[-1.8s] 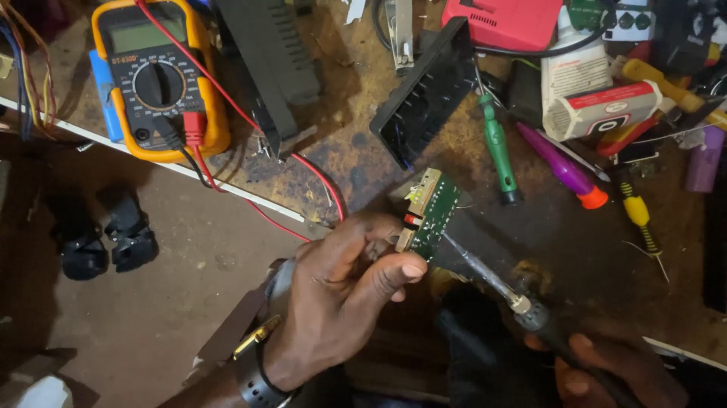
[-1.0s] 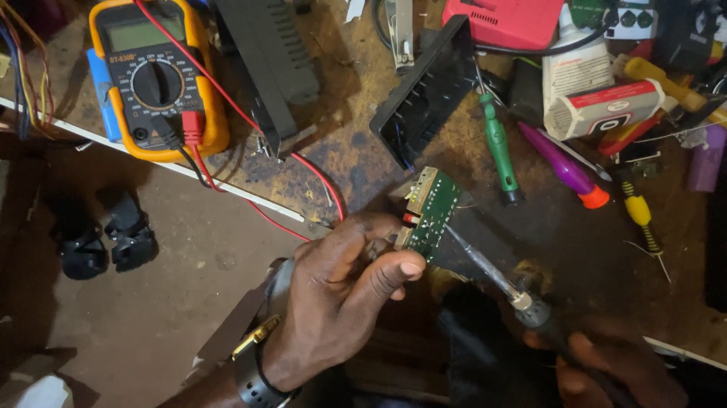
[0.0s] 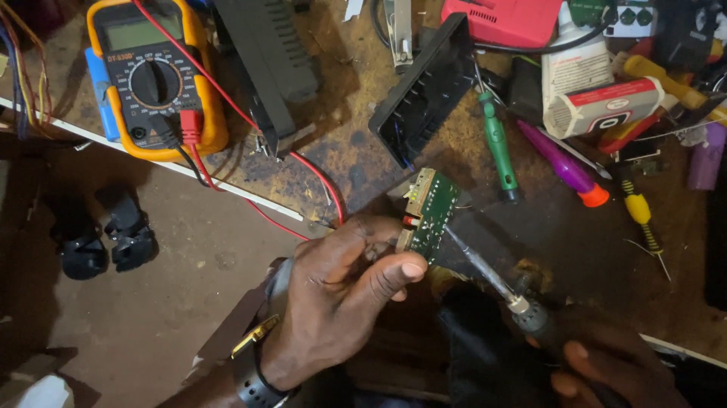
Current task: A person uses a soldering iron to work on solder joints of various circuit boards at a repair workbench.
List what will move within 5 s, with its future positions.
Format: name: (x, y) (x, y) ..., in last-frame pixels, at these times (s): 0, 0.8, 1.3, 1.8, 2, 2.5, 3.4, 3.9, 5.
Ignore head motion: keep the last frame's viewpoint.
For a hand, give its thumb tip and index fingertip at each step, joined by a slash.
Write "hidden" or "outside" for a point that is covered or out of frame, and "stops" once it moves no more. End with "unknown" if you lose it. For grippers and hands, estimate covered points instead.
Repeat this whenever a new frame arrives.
right hand: (560, 372)/(572, 338) (568, 342)/(532, 337) (572, 343)/(536, 335) (563, 372)/(569, 337) (558, 374)/(576, 340) (574, 371)/(562, 343) (575, 357)/(550, 320) (560, 384)/(575, 340) (579, 341)/(533, 341)

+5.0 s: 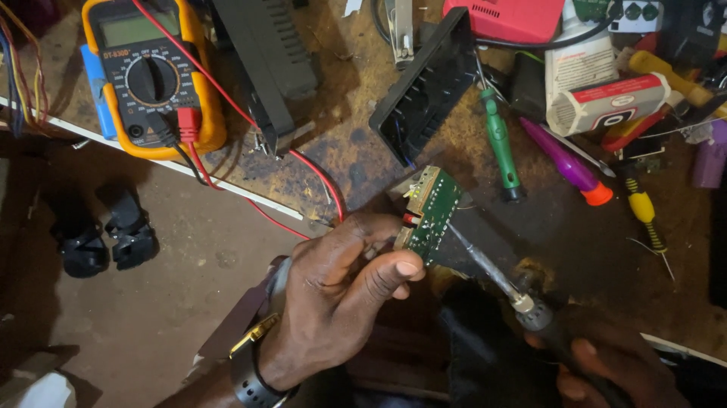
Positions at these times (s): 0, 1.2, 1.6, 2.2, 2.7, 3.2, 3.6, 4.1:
soldering iron: (532, 312) (534, 315) (532, 309) (531, 307) (524, 307) (519, 299) (511, 304) (517, 310)
left hand: (409, 258)/(413, 250) (409, 268)/(408, 243) (412, 271)/(410, 243) (410, 264)/(411, 242) (403, 262)/(411, 253) (389, 248)/(393, 232) (383, 253)/(391, 242) (388, 260)/(395, 248)
right hand: (581, 341)/(535, 341) (578, 348)/(542, 337) (578, 342)/(542, 339) (575, 340)/(541, 328) (557, 350)/(532, 331) (541, 366)/(559, 333) (534, 378)/(549, 346) (539, 379)/(556, 352)

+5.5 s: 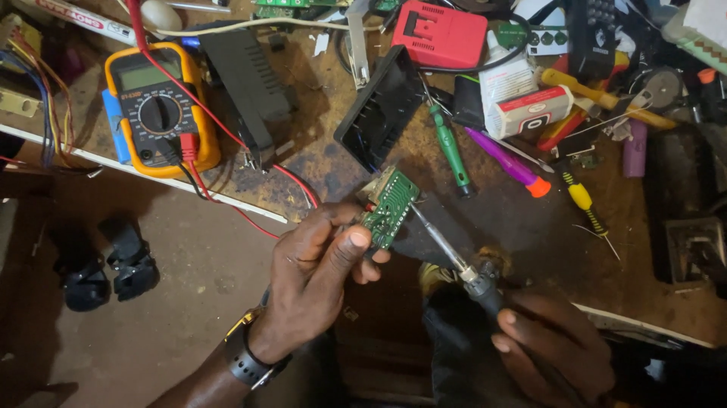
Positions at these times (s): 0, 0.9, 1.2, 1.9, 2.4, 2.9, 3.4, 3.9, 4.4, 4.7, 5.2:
left hand: (361, 237)/(369, 226) (366, 242)/(372, 228) (367, 246)/(372, 229) (366, 245)/(374, 228) (367, 243)/(374, 225) (367, 243)/(373, 229) (365, 243)/(372, 228) (365, 241)/(372, 227) (371, 249)/(370, 232) (373, 253)/(371, 233) (369, 245)/(371, 228)
right hand: (497, 342)/(504, 317) (493, 338)/(502, 319) (500, 340)/(509, 320) (492, 337)/(500, 320) (491, 331)/(498, 317) (499, 340)/(492, 323) (495, 342)/(492, 324) (499, 342)/(490, 329) (495, 335)/(498, 318) stops

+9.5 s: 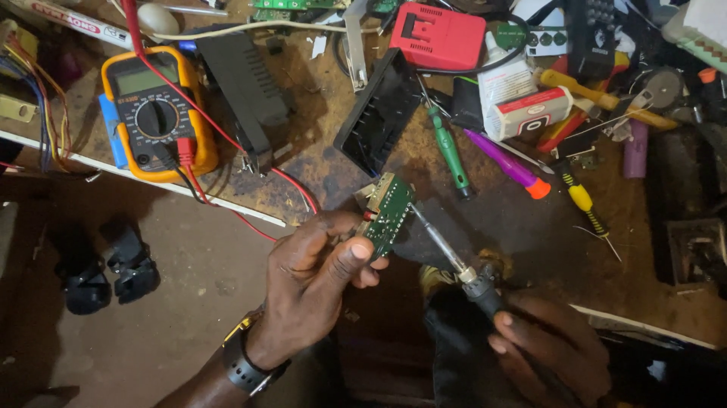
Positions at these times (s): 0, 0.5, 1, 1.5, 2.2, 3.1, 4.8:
soldering iron: (476, 286) (479, 284) (479, 284) (476, 287) (484, 286) (472, 290) (513, 262)
right hand: (494, 341)/(499, 321) (495, 339)/(504, 317) (495, 338)/(504, 320) (498, 335)/(502, 319) (501, 340)/(512, 321) (493, 340)/(497, 322) (534, 328)/(545, 296)

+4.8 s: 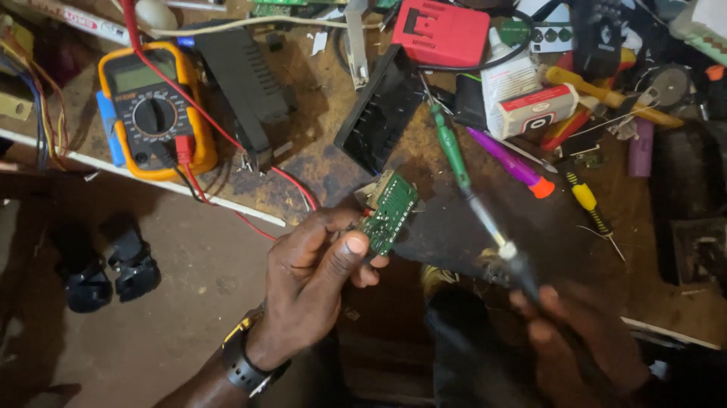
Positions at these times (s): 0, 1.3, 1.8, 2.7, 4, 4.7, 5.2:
soldering iron: (516, 263) (477, 289) (484, 289) (478, 289) (477, 298) stops
right hand: (537, 330)/(548, 298) (497, 344)/(503, 320) (503, 339)/(510, 321) (499, 346)/(506, 322) (498, 348)/(507, 330) stops

